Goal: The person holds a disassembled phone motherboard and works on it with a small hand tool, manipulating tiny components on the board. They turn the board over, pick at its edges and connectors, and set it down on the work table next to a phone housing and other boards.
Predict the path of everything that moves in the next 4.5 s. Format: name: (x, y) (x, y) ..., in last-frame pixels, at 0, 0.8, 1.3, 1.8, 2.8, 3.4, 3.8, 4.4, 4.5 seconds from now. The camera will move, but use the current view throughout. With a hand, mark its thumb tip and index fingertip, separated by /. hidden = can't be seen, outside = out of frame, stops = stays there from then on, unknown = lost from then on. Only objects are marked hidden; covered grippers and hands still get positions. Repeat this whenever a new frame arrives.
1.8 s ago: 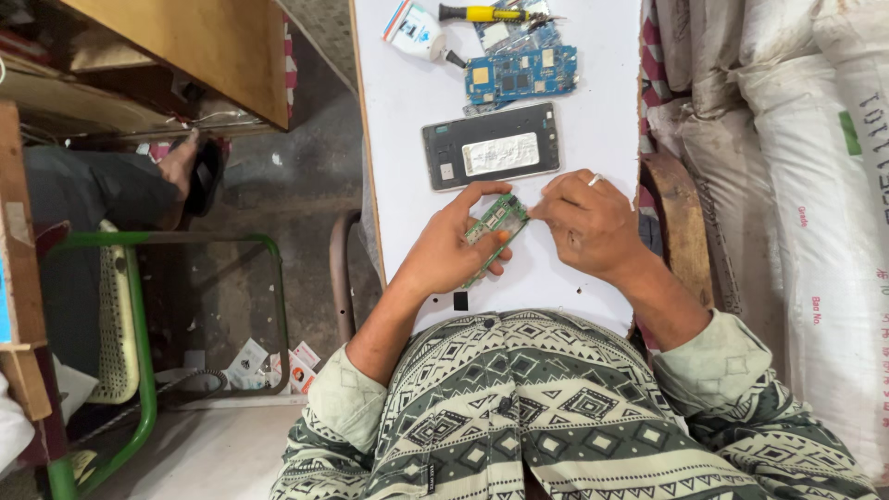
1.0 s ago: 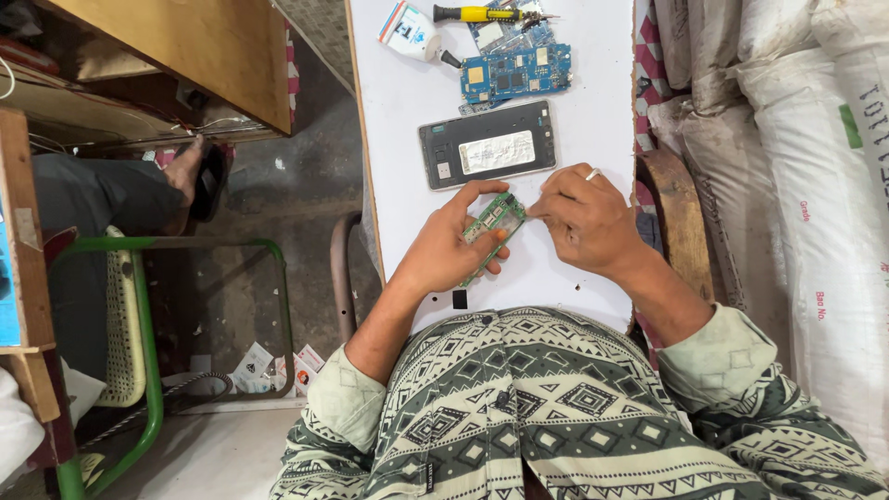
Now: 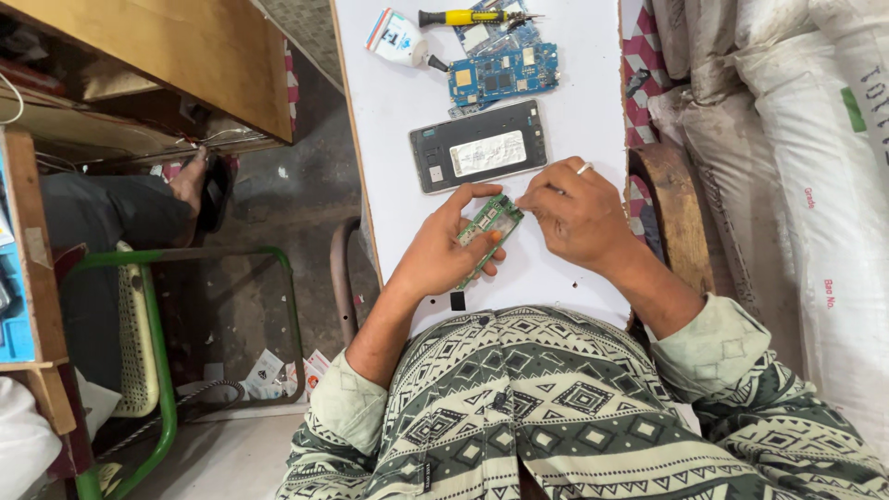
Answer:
green phone motherboard: (486, 233) (478, 233) (481, 226) (485, 223) (490, 218) stops
small metal blade: (536, 194) (551, 173) (547, 168) (553, 173) (522, 193) stops
left hand: (500, 236)/(501, 192) (486, 238)/(485, 180) (483, 225)/(486, 174) (488, 221)/(489, 171) (495, 223)/(495, 164) (495, 222)/(495, 163) (497, 220)/(495, 160) stops
right hand: (534, 205)/(524, 205) (547, 178)/(547, 163) (552, 172)/(543, 158) (548, 180)/(543, 166) (521, 199)/(523, 190) stops

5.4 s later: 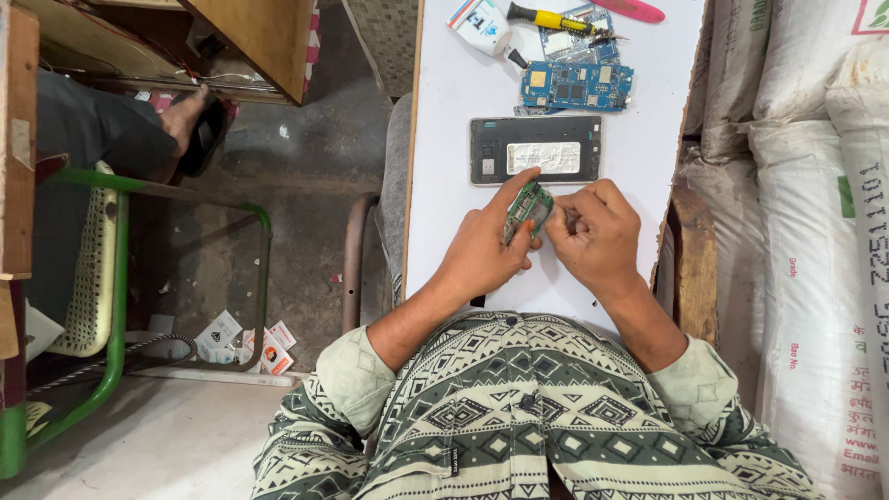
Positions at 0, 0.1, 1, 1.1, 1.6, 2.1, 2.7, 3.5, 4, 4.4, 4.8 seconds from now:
green phone motherboard: (524, 218) (524, 218) (524, 217) (524, 217) (525, 217) (525, 218) (527, 218) (518, 226) (518, 247) (508, 249) (508, 245)
small metal blade: hidden hidden hidden hidden hidden hidden hidden (583, 209) (592, 204) (573, 220) (565, 197)
left hand: (533, 228)/(535, 166) (534, 228)/(532, 165) (533, 228)/(538, 168) (533, 227)/(538, 168) (533, 227)/(537, 173) (534, 227)/(538, 172) (533, 229)/(539, 173) (528, 228)/(533, 176) (515, 241)/(534, 187) (506, 248)/(524, 194) (502, 248)/(508, 177)
right hand: (555, 209)/(557, 201) (555, 209)/(557, 201) (552, 206)/(554, 199) (551, 208)/(555, 200) (555, 208)/(558, 200) (557, 208)/(559, 202) (556, 209)/(560, 203) (575, 207)/(579, 198) (594, 203)/(604, 199) (566, 218)/(573, 210) (557, 219)/(554, 205)

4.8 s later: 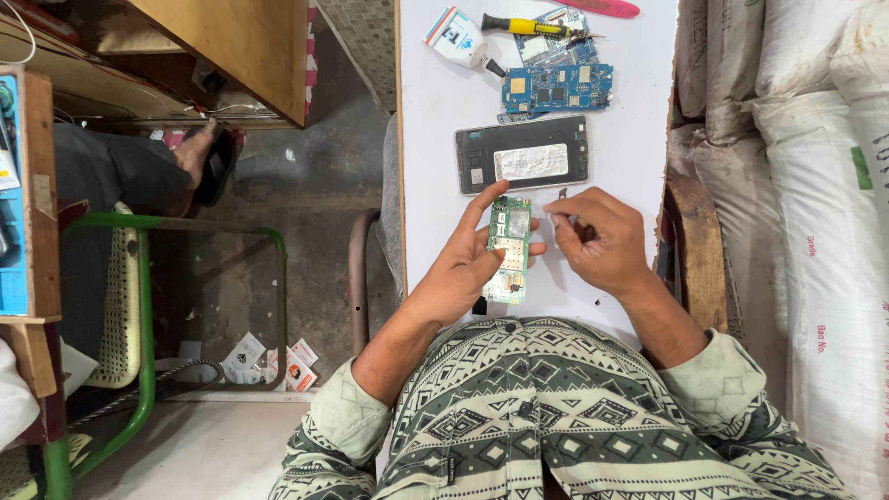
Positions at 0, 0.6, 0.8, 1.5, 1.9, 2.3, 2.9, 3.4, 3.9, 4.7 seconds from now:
green phone motherboard: (507, 250) (512, 252) (521, 259) (531, 267) (533, 267) (532, 266) (534, 252) (535, 249) (532, 239) (538, 251)
left hand: (501, 254)/(502, 183) (498, 261)/(499, 180) (505, 267)/(490, 180) (516, 272)/(497, 182) (518, 270)/(503, 182) (518, 269)/(503, 180) (528, 266)/(537, 216) (529, 255)/(550, 262) (523, 243)/(536, 235) (526, 268)/(526, 257)
right hand: (555, 219)/(550, 206) (547, 221)/(545, 211) (551, 212)/(552, 212) (560, 215)/(561, 223) (562, 214)/(561, 223) (560, 215)/(561, 222) (566, 207)/(566, 214) (570, 203)/(570, 212) (569, 208)/(570, 213) (556, 254)/(557, 225)

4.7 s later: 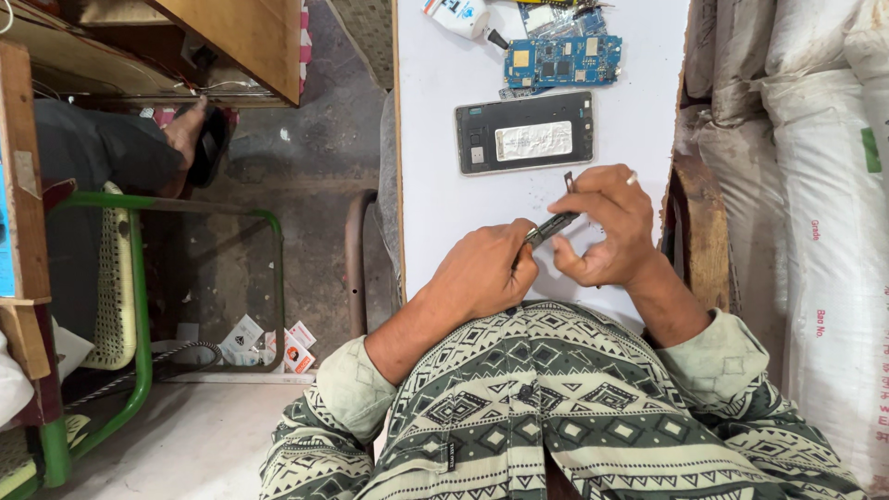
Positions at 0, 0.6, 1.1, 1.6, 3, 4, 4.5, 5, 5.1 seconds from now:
green phone motherboard: (539, 233) (530, 235) (528, 231) (528, 227) stops
small metal blade: (569, 183) (541, 193) (536, 191) (534, 189) (531, 188) hidden hidden (527, 187) (527, 186)
left hand: (527, 251)/(526, 240) (530, 252)/(519, 241) (527, 247)/(522, 221) (525, 244)/(515, 229) (528, 238)/(519, 238) stops
right hand: (557, 237)/(559, 206) (544, 239)/(545, 220) (542, 236)/(538, 220) (536, 234)/(537, 217) (532, 228)/(531, 211) stops

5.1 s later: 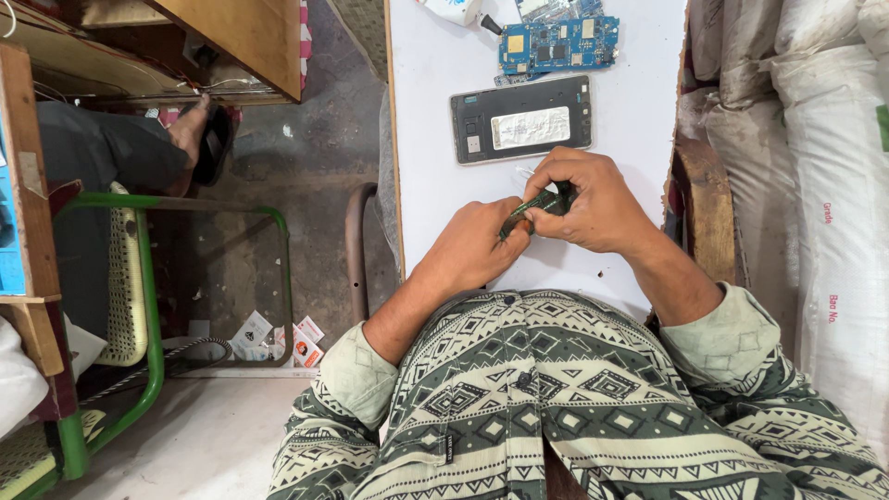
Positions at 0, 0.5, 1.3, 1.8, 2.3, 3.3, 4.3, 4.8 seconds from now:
green phone motherboard: (524, 212) (522, 213) (523, 214) (519, 202) (504, 197) (519, 194) stops
small metal blade: (526, 175) (532, 164) (541, 147) (546, 142) (536, 141) (550, 148) stops
left hand: (526, 228)/(520, 226) (525, 222)/(520, 230) (517, 203)/(521, 232) (497, 181)/(521, 218) (452, 158)/(514, 202) (517, 218)/(525, 201) (522, 222)/(525, 180) (507, 209)/(526, 197)
right hand: (529, 219)/(529, 202) (531, 211)/(525, 194) (543, 166)/(541, 164) (557, 151)/(545, 160) (547, 157)/(539, 161) (552, 159)/(545, 162) stops

